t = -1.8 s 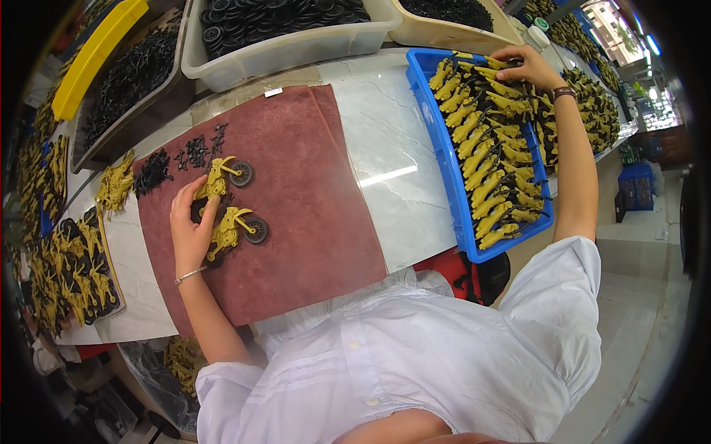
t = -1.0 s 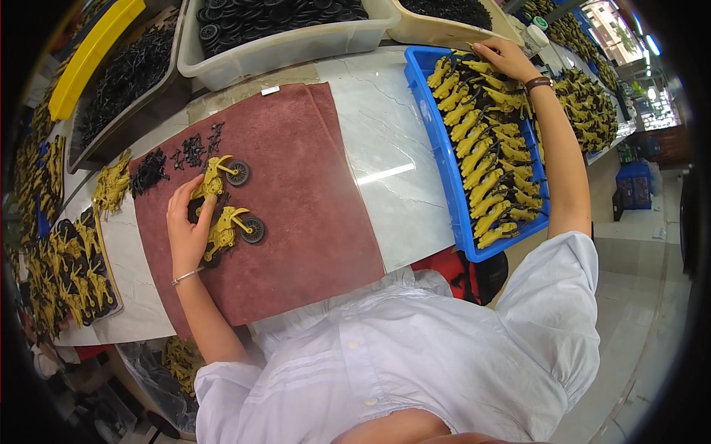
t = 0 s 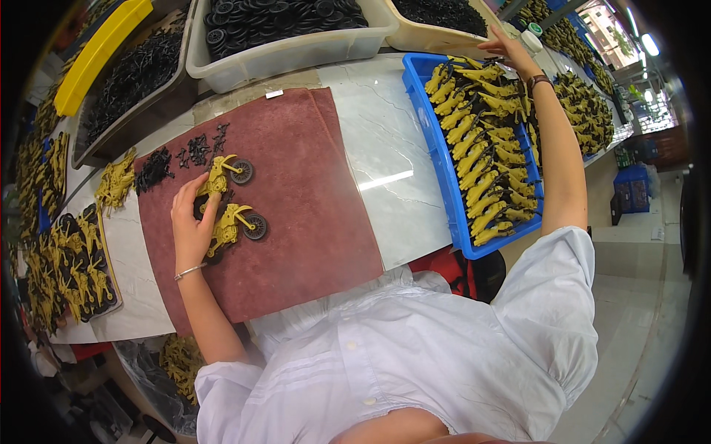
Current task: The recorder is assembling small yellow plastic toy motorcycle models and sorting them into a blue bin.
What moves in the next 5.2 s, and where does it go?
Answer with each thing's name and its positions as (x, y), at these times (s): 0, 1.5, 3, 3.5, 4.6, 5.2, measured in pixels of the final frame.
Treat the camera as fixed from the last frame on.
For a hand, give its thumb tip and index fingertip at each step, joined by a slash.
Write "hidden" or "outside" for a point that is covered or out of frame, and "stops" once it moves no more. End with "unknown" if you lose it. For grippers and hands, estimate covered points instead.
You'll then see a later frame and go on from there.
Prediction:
yellow toy motorcycle: hidden (345, 228) (516, 130) (505, 131) (510, 133) hidden
yellow toy motorcycle: (230, 226) (230, 226) (499, 104) (496, 102) (503, 116) hidden
right hand: (489, 32)/(479, 49) (358, 239)/(351, 206) (515, 136)/(522, 126) (516, 146)/(524, 135) (529, 146)/(544, 132) (414, 193)/(415, 179)

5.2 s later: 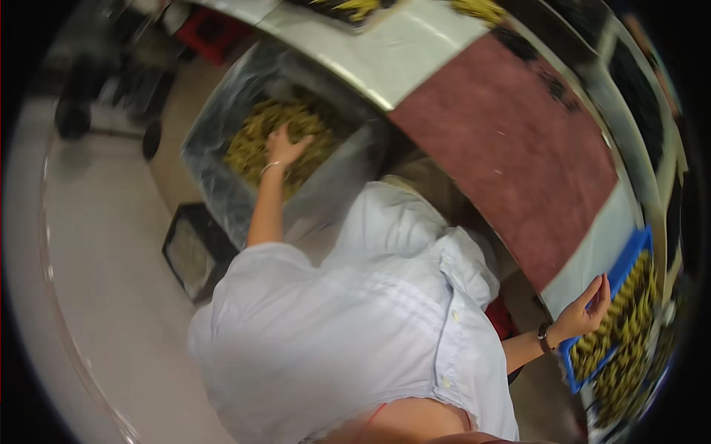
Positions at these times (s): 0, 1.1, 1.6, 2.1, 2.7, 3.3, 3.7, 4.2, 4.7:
handful of yellow motorcycle frames: hidden hidden hidden (312, 166) (247, 98) (509, 126) stops
left hand: (310, 140)/(285, 123) (342, 186)/(317, 162) (338, 182)/(312, 163) (322, 179)/(311, 170) (282, 114)/(263, 95) (474, 148)/(519, 99) (292, 98)/(288, 95) (336, 154)/(331, 141) (335, 155)/(331, 144)
right hand: (599, 282)/(606, 278) (536, 180)/(542, 172) (536, 184)/(541, 175) (536, 184)/(539, 179) (533, 184)/(535, 178) (536, 188)/(538, 178) (538, 191)/(540, 182) (541, 188)/(543, 182) (537, 184)/(539, 180)

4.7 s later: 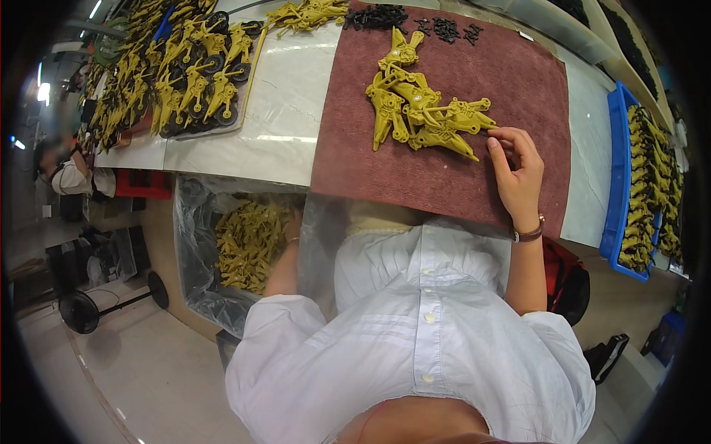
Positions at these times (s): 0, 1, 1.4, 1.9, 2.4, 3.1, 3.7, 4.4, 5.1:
handful of yellow motorcycle frames: hidden (397, 73) (406, 58) stops
yellow motorcycle frame: hidden hidden (370, 144) (344, 165) (344, 165) (344, 165) (345, 164) (360, 131) (349, 142)
yellow motorcycle frame: hidden hidden hidden hidden hidden (459, 148) (541, 159) (531, 167) (520, 158)
left hand: (310, 219)/(300, 210) (420, 141)/(417, 69) (367, 144)/(331, 63) (293, 224)/(290, 219) (297, 224)/(295, 219) (437, 188)/(432, 173) (362, 194)/(345, 170) (366, 160)/(351, 133) (499, 209)/(503, 194)
right hand: (493, 142)/(493, 135) (485, 147)/(486, 137) (485, 151)/(485, 140) (483, 150)/(483, 139) (484, 149)/(485, 139) (497, 172)/(498, 143) (555, 171)/(567, 156) (554, 192)/(548, 178) (513, 208)/(520, 210)

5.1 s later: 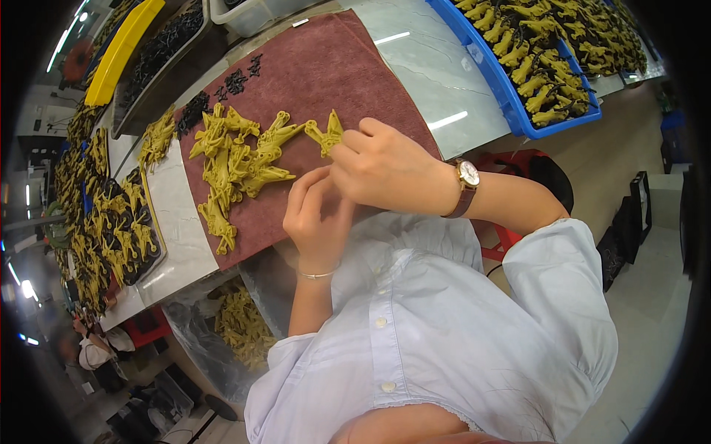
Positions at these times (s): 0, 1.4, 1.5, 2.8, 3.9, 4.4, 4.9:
yellow motorcycle frame: (327, 135) (351, 136) (351, 135) (307, 38) stops
yellow motorcycle frame: hidden hidden hidden (302, 133) (350, 58) (336, 70) (329, 72)
small yellow plastic part: hidden hidden hidden hidden (406, 14) (393, 10) (386, 5)
left hand: (348, 188)/(334, 175) (348, 186)/(339, 166) (335, 185)/(327, 168) (278, 168)/(255, 154) (345, 70)/(342, 68) (327, 83)/(328, 57) (287, 129)/(278, 103)
right hand: (356, 178)/(361, 175) (366, 150)/(352, 122) (366, 154)/(352, 125) (347, 149)/(333, 120) (419, 28)/(421, 21) (406, 43)/(396, 23) (350, 106)/(335, 85)

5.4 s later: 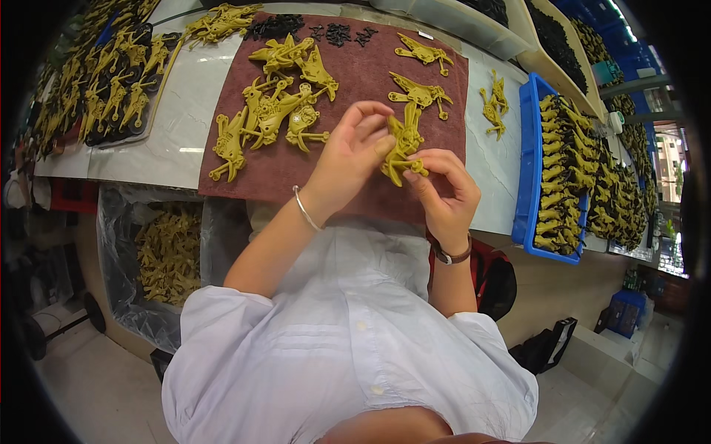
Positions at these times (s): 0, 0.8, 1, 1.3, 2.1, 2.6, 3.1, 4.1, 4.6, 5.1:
yellow motorcycle frame: (402, 142) (408, 177) (402, 165) (399, 172) (421, 141) (408, 135) (428, 140) (442, 144) (422, 139) (420, 141)
yellow motorcycle frame: hidden hidden hidden hidden (309, 67) (362, 83) (374, 158) (367, 162) (367, 162) (360, 167)
small yellow plastic part: (404, 166) (512, 106) (496, 109) stops
left hand: (389, 137)/(389, 108) (401, 183)/(407, 175) (401, 185)/(416, 176) (367, 175)/(393, 154) (329, 102)/(336, 83) (347, 120)/(371, 102) (356, 183)/(381, 130) (456, 196)/(475, 185) (412, 207)/(446, 167) (328, 154)/(363, 147)
right hand: (406, 180)/(414, 162) (514, 127)/(517, 123) (494, 122)/(499, 114) (428, 115)/(434, 90) (446, 122)/(448, 106) (401, 152)/(405, 138) (391, 172)/(393, 164) (340, 131)/(338, 115) (413, 161)/(417, 148) (425, 162)/(441, 131)

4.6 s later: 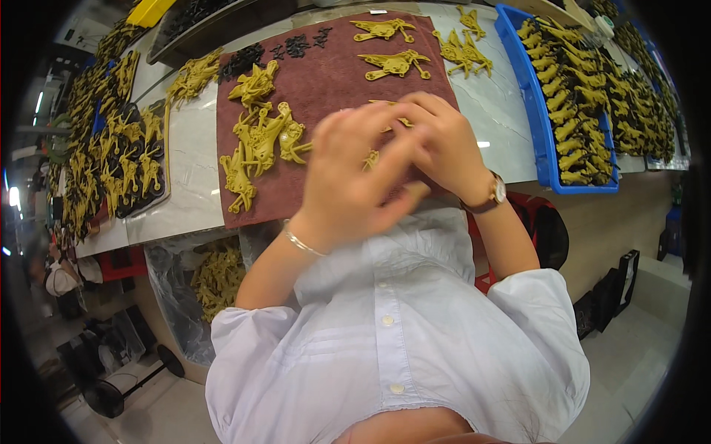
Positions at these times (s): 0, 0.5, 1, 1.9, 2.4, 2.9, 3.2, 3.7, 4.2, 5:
yellow motorcycle frame: (370, 159) (359, 159) (384, 142) (410, 161) stops
yellow motorcycle frame: hidden hidden hidden (304, 127) (301, 147) (324, 169) stops
yellow motorcycle frame: hidden hidden hidden hidden hidden (273, 140) (287, 140) (300, 137) (390, 46) (447, 55)
left hand: (408, 181)/(420, 133) (327, 157)/(356, 140) (354, 161)/(371, 137) (310, 152)/(311, 142) (332, 168)/(324, 162) (334, 176)/(339, 151) (293, 147)/(288, 132) (313, 151)/(313, 143) (270, 167)/(257, 150) (255, 153)/(265, 141)
right hand: (397, 137)/(396, 123) (421, 132)/(424, 97) (420, 123)/(422, 90) (402, 143)/(402, 125) (464, 65)/(464, 61) (461, 81)/(460, 68) (361, 132)/(354, 109) (334, 112)/(330, 109) (433, 34)/(432, 27) (413, 90)/(413, 72)

